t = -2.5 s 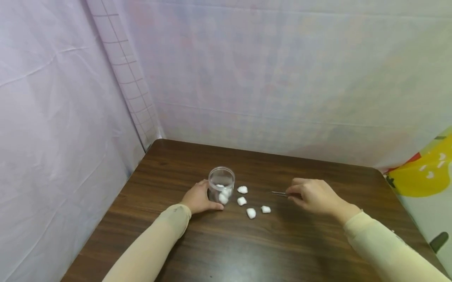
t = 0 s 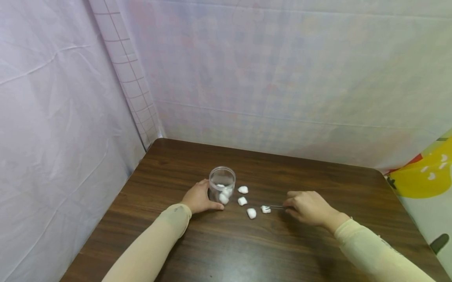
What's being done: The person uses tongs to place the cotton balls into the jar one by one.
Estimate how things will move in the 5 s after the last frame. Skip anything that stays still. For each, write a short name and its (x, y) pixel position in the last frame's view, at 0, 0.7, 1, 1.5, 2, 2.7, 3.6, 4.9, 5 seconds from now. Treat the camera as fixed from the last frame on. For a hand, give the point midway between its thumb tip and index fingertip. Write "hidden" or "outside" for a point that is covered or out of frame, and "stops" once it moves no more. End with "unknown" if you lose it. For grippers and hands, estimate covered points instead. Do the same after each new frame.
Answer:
metal tweezers: (280, 207) (280, 207) (280, 207) (281, 202) (279, 183) (252, 167) (243, 174) (268, 205) (268, 207)
white cotton ball: (266, 209) (266, 210) (266, 210) (266, 204) (263, 186) (236, 170) (226, 179) hidden hidden
right hand: (290, 207) (291, 208) (291, 207) (291, 202) (288, 184) (263, 168) (252, 174) (279, 204) (279, 205)

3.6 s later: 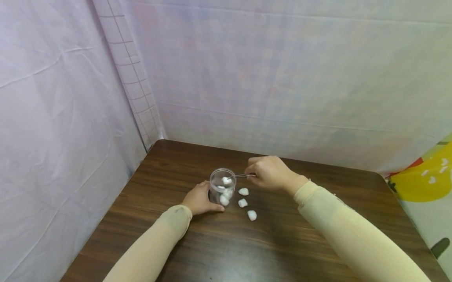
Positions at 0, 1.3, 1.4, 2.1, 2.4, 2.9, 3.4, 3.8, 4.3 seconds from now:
metal tweezers: (243, 175) (268, 207) (268, 208) (267, 211) (267, 211) (266, 211) (270, 208) (273, 192) (267, 172)
white cotton ball: (252, 215) (252, 215) (252, 215) (252, 215) (252, 216) (251, 215) (254, 212) (257, 195) (250, 175)
right hand: (253, 176) (279, 206) (279, 207) (279, 211) (279, 211) (279, 211) (280, 207) (284, 193) (277, 173)

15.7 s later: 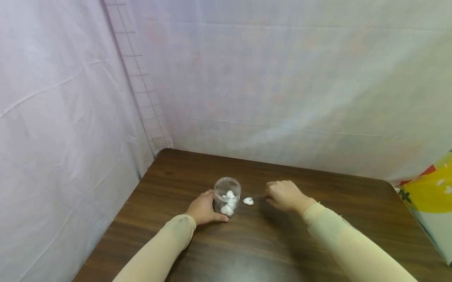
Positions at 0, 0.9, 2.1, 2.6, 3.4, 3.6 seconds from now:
metal tweezers: (263, 197) (262, 198) (269, 193) (272, 186) (261, 172) (255, 172)
white cotton ball: (249, 201) (248, 201) (254, 195) (257, 188) (244, 174) (238, 175)
right hand: (273, 198) (273, 199) (280, 193) (282, 187) (272, 173) (266, 173)

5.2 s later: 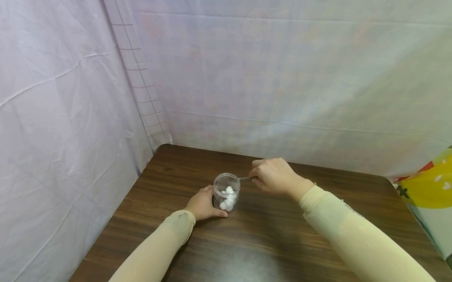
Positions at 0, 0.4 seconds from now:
metal tweezers: (247, 179) (269, 177)
right hand: (259, 178) (278, 178)

